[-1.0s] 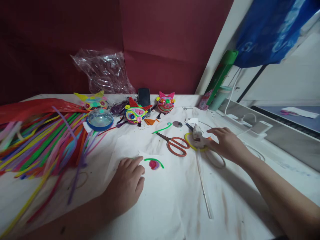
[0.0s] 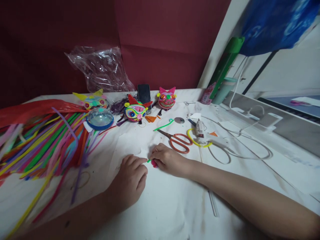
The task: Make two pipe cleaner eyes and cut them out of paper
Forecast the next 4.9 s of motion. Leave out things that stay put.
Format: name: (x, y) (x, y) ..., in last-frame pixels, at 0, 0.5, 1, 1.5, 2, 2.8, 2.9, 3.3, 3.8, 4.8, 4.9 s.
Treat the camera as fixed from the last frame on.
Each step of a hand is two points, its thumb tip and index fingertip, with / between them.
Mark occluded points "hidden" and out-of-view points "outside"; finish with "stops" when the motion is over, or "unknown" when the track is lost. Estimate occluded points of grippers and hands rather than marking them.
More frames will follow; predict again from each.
short green pipe cleaner arc: (151, 159) (151, 161) (152, 161) (158, 158) (158, 158) (158, 157) (158, 157) (159, 157) (152, 162) hidden hidden
right hand: (155, 160)/(149, 164) (156, 160)/(150, 166) (156, 161)/(152, 166) (165, 145)/(158, 147) (162, 158)/(158, 161) (167, 161)/(165, 161) (166, 165)/(164, 161) (162, 158)/(159, 159) (159, 162)/(152, 165) stops

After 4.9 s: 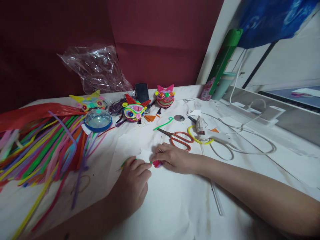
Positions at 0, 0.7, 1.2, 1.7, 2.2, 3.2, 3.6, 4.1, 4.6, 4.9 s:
long yellow pipe cleaner: (48, 182) (48, 182) (48, 182) (48, 182) (48, 182) (48, 182) (45, 181) (41, 179) hidden hidden
left hand: (143, 178)/(151, 182) (143, 178)/(151, 183) (144, 178)/(151, 183) (142, 177)/(151, 181) (144, 175)/(153, 182) (158, 214)/(151, 216) (94, 163)/(93, 171) (17, 226)/outside unknown
right hand: (162, 161)/(152, 165) (163, 155)/(154, 160) (163, 159)/(154, 163) (163, 160)/(153, 165) (163, 159)/(153, 163) (168, 139)/(169, 142) (168, 145)/(166, 144) (167, 147)/(163, 147) (167, 147)/(163, 147) (173, 144)/(166, 143)

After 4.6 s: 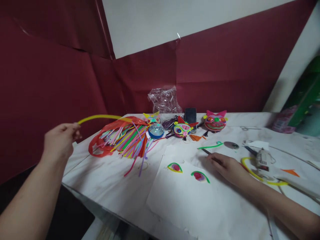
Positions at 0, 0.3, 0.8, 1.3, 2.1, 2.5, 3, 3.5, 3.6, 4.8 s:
long yellow pipe cleaner: (104, 117) (92, 67) (210, 162) (212, 173) (244, 202) (251, 207) (249, 205) (249, 205) (249, 204) (258, 207)
left hand: (80, 122)/(78, 130) (126, 131)/(125, 133) (189, 158)/(187, 161) (186, 164)/(184, 170) (173, 175)/(177, 179) (191, 187)/(195, 186) (194, 184)/(198, 183) (193, 185)/(197, 185) stops
right hand: (211, 162)/(207, 161) (217, 156)/(211, 154) (217, 164)/(215, 168) (207, 172)/(205, 175) (218, 184)/(218, 189) (217, 188)/(220, 194) (215, 186)/(218, 195) (214, 184)/(219, 195) (214, 184)/(219, 195) (218, 184)/(218, 190)

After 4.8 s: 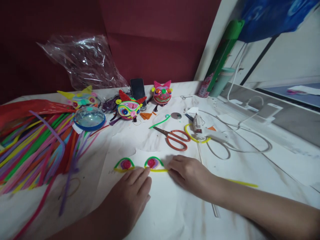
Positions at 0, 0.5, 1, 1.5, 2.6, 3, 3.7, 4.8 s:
long yellow pipe cleaner: (200, 175) (198, 157) (197, 157) (196, 156) (194, 156) (196, 156) (196, 170) (196, 169)
right hand: (170, 169)/(171, 176) (170, 164)/(170, 170) (169, 166)/(167, 171) (169, 169)/(165, 171) (169, 170)/(165, 172) (169, 170)/(165, 171) (168, 169)/(165, 172) (166, 166)/(166, 168)

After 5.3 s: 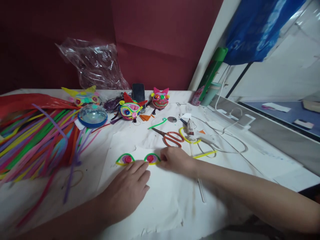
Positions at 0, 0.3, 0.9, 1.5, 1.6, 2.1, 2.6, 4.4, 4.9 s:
red-handled scissors: (166, 136) (166, 136) (168, 136) (162, 137) (157, 139) (163, 142) (165, 143) (178, 129) (186, 144)
long yellow pipe cleaner: (193, 157) (181, 159) (138, 135) (136, 125) (134, 124) (134, 126) (129, 116) (81, 107) (73, 116)
curved yellow pipe cleaner: (186, 139) (186, 139) (186, 139) (186, 139) (186, 139) (186, 139) (186, 139) (184, 129) (178, 157)
hooked green pipe cleaner piece: (158, 124) (158, 124) (158, 124) (158, 124) (158, 124) (156, 126) (141, 142) stops
left hand: (147, 182)/(150, 174) (142, 172)/(146, 170) (131, 149)/(130, 158) (129, 145)/(125, 153) (129, 145)/(125, 150) (128, 144)/(126, 155) (117, 138)/(117, 140) (82, 141)/(81, 138) (163, 147)/(163, 143)
right hand: (160, 162)/(164, 164) (157, 167)/(158, 170) (176, 134)/(169, 133) (166, 141)/(165, 140) (163, 146)/(160, 141) (165, 147)/(163, 142) (166, 146)/(163, 142) (175, 129)/(176, 127) (184, 165)/(180, 149)

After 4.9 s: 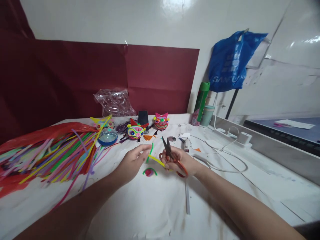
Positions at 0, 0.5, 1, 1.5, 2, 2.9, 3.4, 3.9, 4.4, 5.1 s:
curved yellow pipe cleaner: (159, 161) (136, 158) (153, 166) (142, 165) (131, 171) (163, 172) (157, 175) (155, 188) (158, 179) (156, 184)
left hand: (151, 155)/(153, 154) (126, 147)/(124, 150) (140, 157)/(140, 161) (120, 168)/(113, 176) (97, 176)/(87, 188) (144, 191)/(142, 202) (145, 176)/(143, 176) (138, 188)/(139, 195) (136, 171)/(136, 175) (142, 196)/(146, 189)
right hand: (165, 169)/(166, 159) (173, 156)/(170, 153) (155, 168)/(152, 174) (163, 162)/(163, 167) (163, 164)/(165, 169) (158, 157)/(156, 166) (157, 178)/(156, 178) (151, 189)/(153, 191) (155, 179)/(156, 183) (155, 185)/(157, 189)

